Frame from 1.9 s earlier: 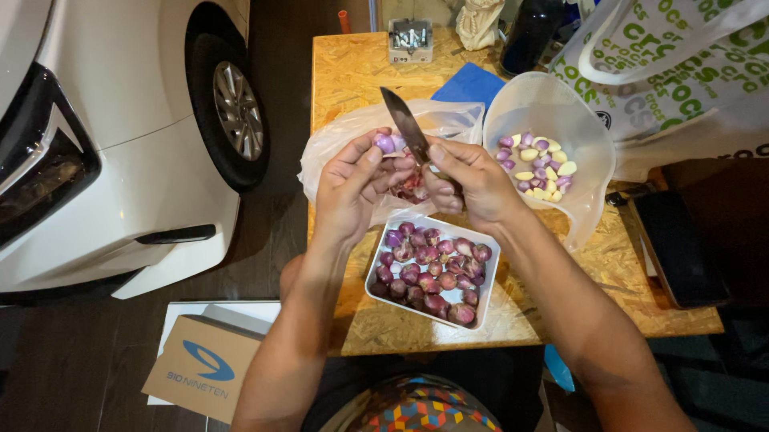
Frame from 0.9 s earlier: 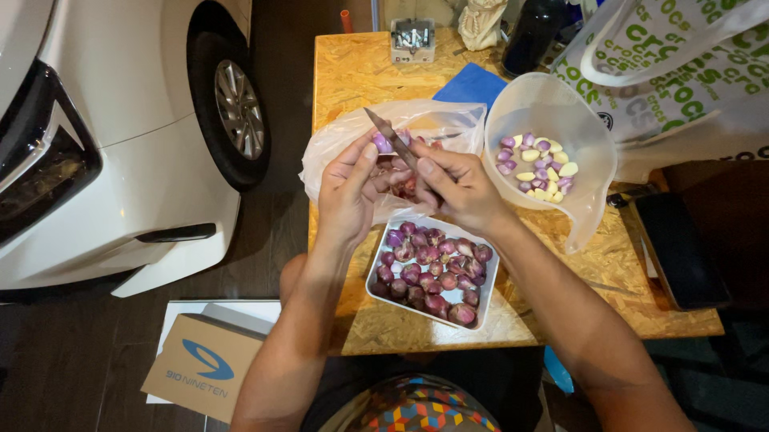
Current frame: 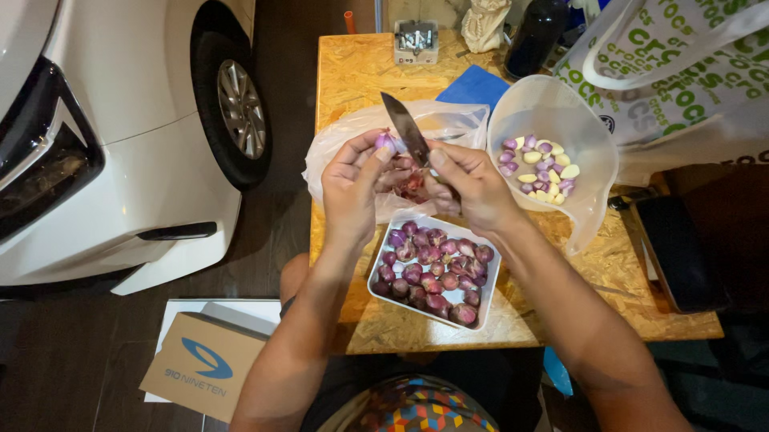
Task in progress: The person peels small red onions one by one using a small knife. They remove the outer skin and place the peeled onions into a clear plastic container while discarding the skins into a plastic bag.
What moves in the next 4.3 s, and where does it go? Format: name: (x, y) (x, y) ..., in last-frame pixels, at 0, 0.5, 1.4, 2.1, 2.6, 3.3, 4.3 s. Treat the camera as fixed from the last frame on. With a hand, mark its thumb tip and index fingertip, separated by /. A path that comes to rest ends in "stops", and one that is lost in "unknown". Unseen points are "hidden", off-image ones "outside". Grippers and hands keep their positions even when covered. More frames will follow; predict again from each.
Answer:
left hand: (383, 149)/(385, 134) (384, 153)/(385, 136) (394, 159)/(380, 139) (390, 155)/(389, 140) (393, 156)/(393, 131) (386, 152)/(395, 133) (355, 149)/(376, 137)
right hand: (437, 155)/(409, 143) (435, 157)/(412, 133) (425, 166)/(408, 133) (430, 158)/(405, 144) (424, 163)/(407, 142) (426, 161)/(404, 144) (443, 160)/(424, 158)

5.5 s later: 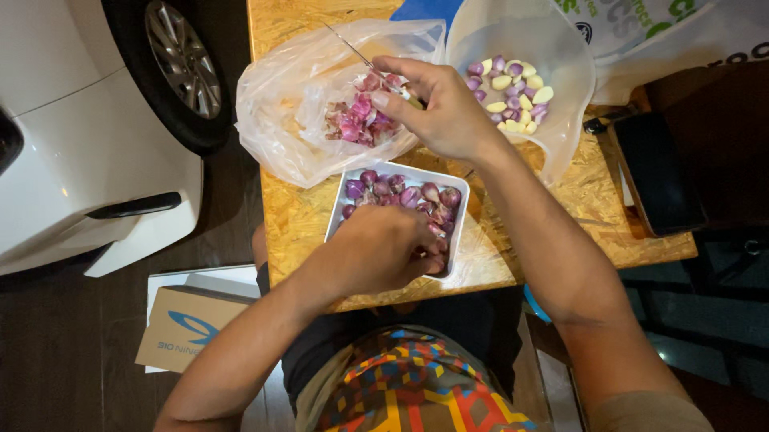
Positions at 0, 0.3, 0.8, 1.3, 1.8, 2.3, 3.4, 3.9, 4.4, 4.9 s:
small knife: (376, 72) (387, 60) (359, 115) (376, 79) (377, 69) (383, 66) (383, 77) (378, 77) (377, 83) (367, 80)
bright purple peeled onion: (385, 180) (404, 204) stops
small red onion: hidden (380, 148) (336, 117) (349, 112) (354, 116) (355, 114) hidden hidden hidden hidden
left hand: (438, 268)/(434, 259) (366, 145)/(379, 110) (323, 113)/(342, 93) (348, 128)/(342, 104) (350, 125)/(356, 102) (367, 142)/(356, 96) (360, 230)/(380, 177) (371, 198)/(374, 173) (386, 192)/(392, 186) (390, 189)/(386, 184)
right hand: (379, 104)/(375, 61) (391, 88)/(384, 58) (378, 128)/(362, 75) (370, 120)/(361, 95) (372, 111)/(366, 104) (368, 112)/(363, 100) (369, 112)/(384, 121) (370, 111)/(375, 110) (365, 112)/(369, 116) (364, 115)/(371, 117)

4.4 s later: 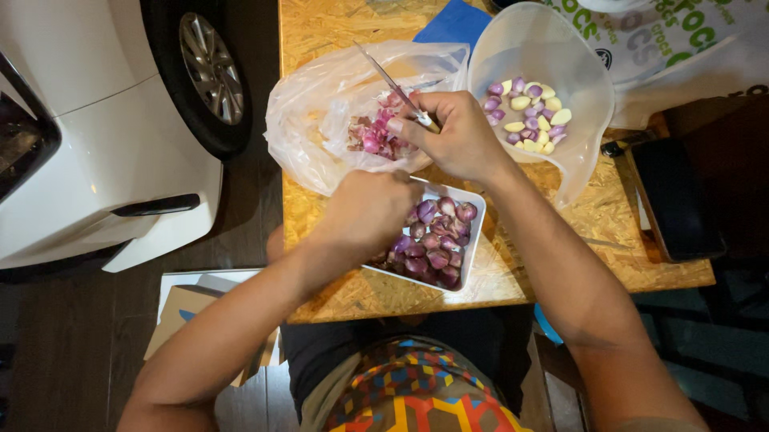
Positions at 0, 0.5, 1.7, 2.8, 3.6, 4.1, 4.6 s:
small knife: (405, 98) (396, 95) (426, 81) (377, 120) (383, 94) (384, 92) (398, 90)
small red onion: hidden hidden (395, 123) (368, 118) (381, 111) (385, 109) (378, 110)
left hand: (407, 203)/(413, 197) (411, 200)/(407, 196) (391, 135)/(394, 105) (353, 115)/(371, 112) (364, 116)/(384, 104) (362, 107)/(389, 105) (365, 119)/(370, 94)
right hand: (392, 126)/(395, 130) (391, 128)/(397, 131) (410, 109)/(404, 119) (395, 136)/(376, 88) (406, 108)/(381, 99) (410, 109)/(385, 93) (421, 97)/(392, 101)

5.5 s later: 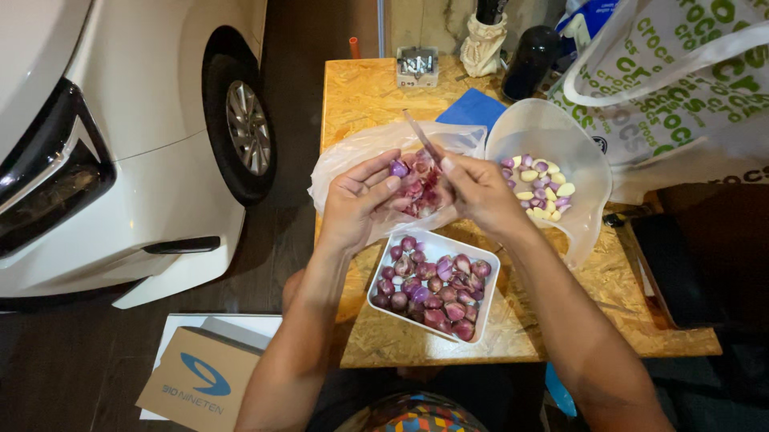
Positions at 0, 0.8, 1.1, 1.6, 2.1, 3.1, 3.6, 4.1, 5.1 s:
small knife: (431, 151) (405, 177) (405, 176) (400, 172) (418, 163) (428, 159) (433, 154) (417, 167) (400, 168)
small red onion: (399, 168) (402, 181) (400, 181) (395, 179) (399, 172) (377, 160) (399, 170) (400, 165) (395, 173)
left hand: (393, 183)/(397, 154) (400, 186)/(397, 164) (397, 185)/(397, 166) (400, 184)/(397, 171) (399, 183)/(401, 159) (372, 170)/(376, 153) (396, 190)/(393, 167) (394, 183)/(385, 151) (399, 184)/(390, 166)
right hand: (447, 162)/(426, 154) (418, 188)/(403, 159) (418, 191)/(402, 162) (415, 190)/(404, 165) (438, 165)/(431, 190) (443, 157)/(439, 187) (428, 180)/(419, 173) (425, 184)/(413, 146) (419, 189)/(407, 160)

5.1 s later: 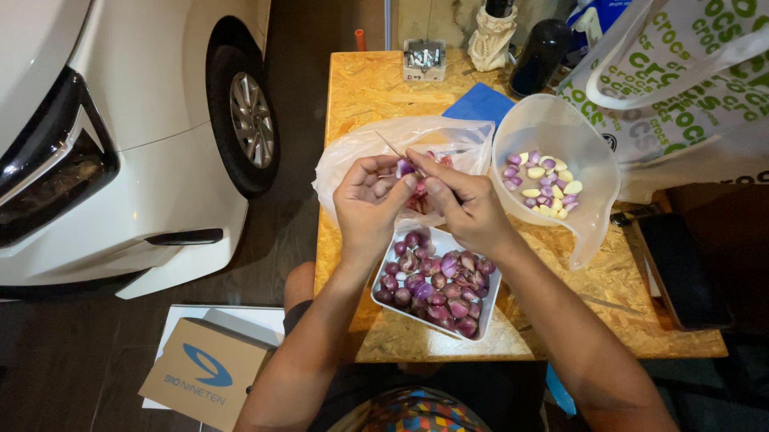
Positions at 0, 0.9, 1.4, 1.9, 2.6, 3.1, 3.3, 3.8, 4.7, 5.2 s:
small knife: (410, 163) (414, 167) (430, 161) (417, 165) (425, 158) (419, 158) (421, 166) (415, 166) (433, 153) (433, 154)
left hand: (408, 179)/(398, 161) (408, 180)/(406, 159) (395, 180)/(404, 155) (400, 175)/(397, 155) (402, 177)/(403, 156) (399, 177)/(400, 153) (398, 175)/(394, 153) (403, 183)/(398, 157) (381, 166)/(396, 150) (377, 167)/(396, 153)
right hand: (428, 185)/(417, 155) (435, 184)/(422, 157) (451, 166)/(432, 182) (428, 182)/(412, 152) (445, 166)/(416, 171) (438, 176)/(415, 157) (433, 186)/(420, 148) (434, 184)/(415, 159) (448, 168)/(427, 154) (443, 173)/(433, 141)

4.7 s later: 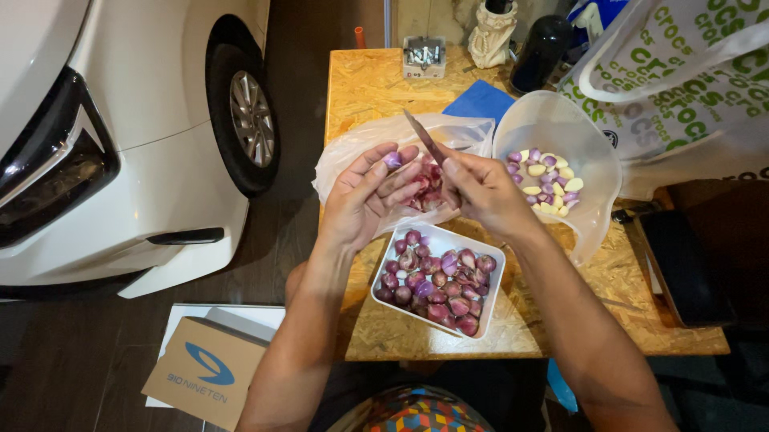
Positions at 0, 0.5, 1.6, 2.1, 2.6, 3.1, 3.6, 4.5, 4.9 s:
small knife: (433, 149) (432, 150) (407, 169) (407, 171) (406, 169) (408, 169) (407, 166) (413, 165) (412, 161)
left hand: (380, 162)/(395, 145) (376, 163)/(395, 149) (385, 159)/(400, 141) (389, 161)/(400, 144) (391, 165)/(406, 154) (390, 166)/(404, 154) (392, 167)/(405, 154) (404, 175)/(409, 157) (401, 169)/(410, 155)
right hand: (448, 163)/(426, 150) (442, 169)/(432, 136) (424, 188)/(410, 146) (429, 189)/(411, 154) (432, 188)/(413, 155) (432, 190)/(416, 152) (435, 188)/(417, 158) (434, 184)/(419, 144) (431, 179)/(414, 154)

